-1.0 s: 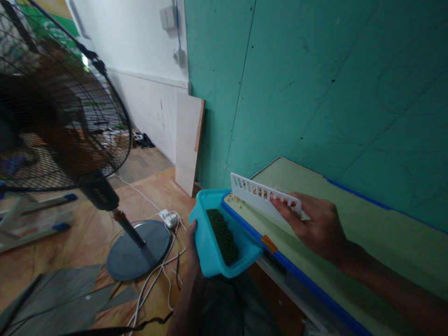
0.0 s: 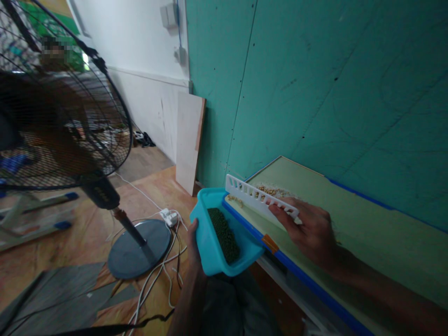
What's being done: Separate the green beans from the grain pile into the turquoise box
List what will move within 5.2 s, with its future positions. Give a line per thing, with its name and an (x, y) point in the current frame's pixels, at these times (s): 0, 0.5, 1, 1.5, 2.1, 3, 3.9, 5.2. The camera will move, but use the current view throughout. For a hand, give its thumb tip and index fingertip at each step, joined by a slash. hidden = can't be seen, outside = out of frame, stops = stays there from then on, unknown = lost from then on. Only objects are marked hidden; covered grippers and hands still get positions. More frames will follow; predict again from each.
turquoise plastic box: (225, 234) (225, 233) (226, 232) (226, 232) (226, 232) (227, 233) (228, 244) (227, 245)
white slotted plastic scraper: (260, 202) (258, 201) (257, 202) (255, 203) (253, 209) (252, 219) (258, 215) (273, 201)
left hand: (198, 220)/(204, 212) (198, 220)/(203, 214) (198, 220)/(204, 213) (199, 219)/(205, 214) (199, 220)/(205, 212) (200, 222)/(203, 214) (199, 227)/(205, 218) (200, 230)/(210, 224)
right hand: (274, 206)/(266, 207) (270, 207)/(265, 208) (269, 209)/(264, 210) (269, 211)/(262, 213) (269, 216)/(259, 214) (267, 230)/(253, 226) (271, 228)/(260, 220) (282, 209)/(283, 217)

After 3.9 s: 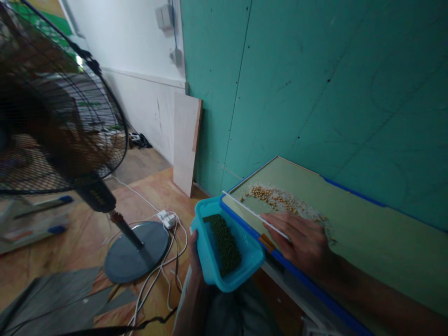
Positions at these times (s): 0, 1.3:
white slotted plastic scraper: (255, 216) (270, 202)
right hand: (268, 228)/(257, 221) (278, 209)/(280, 217)

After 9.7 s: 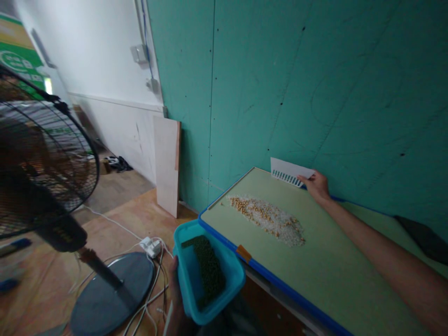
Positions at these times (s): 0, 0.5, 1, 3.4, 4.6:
white slotted plastic scraper: (290, 173) (279, 177) (262, 182) (247, 190) (240, 199)
right hand: (295, 172)/(303, 173) (283, 178)/(289, 177) (269, 185)/(273, 181) (255, 194)/(260, 189) (249, 203)/(257, 198)

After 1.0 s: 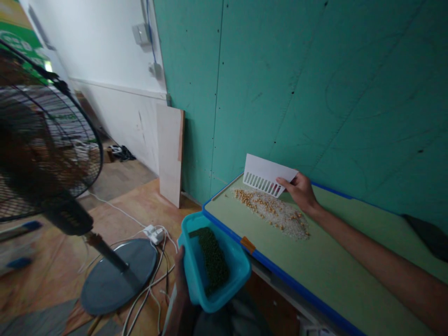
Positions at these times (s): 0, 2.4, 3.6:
white slotted plastic scraper: (268, 175) (253, 183) (246, 191)
left hand: (188, 243)/(188, 249) (185, 247)/(187, 248) (185, 247)/(193, 241)
right hand: (275, 178)/(279, 175) (262, 187)/(266, 182) (256, 195)/(264, 190)

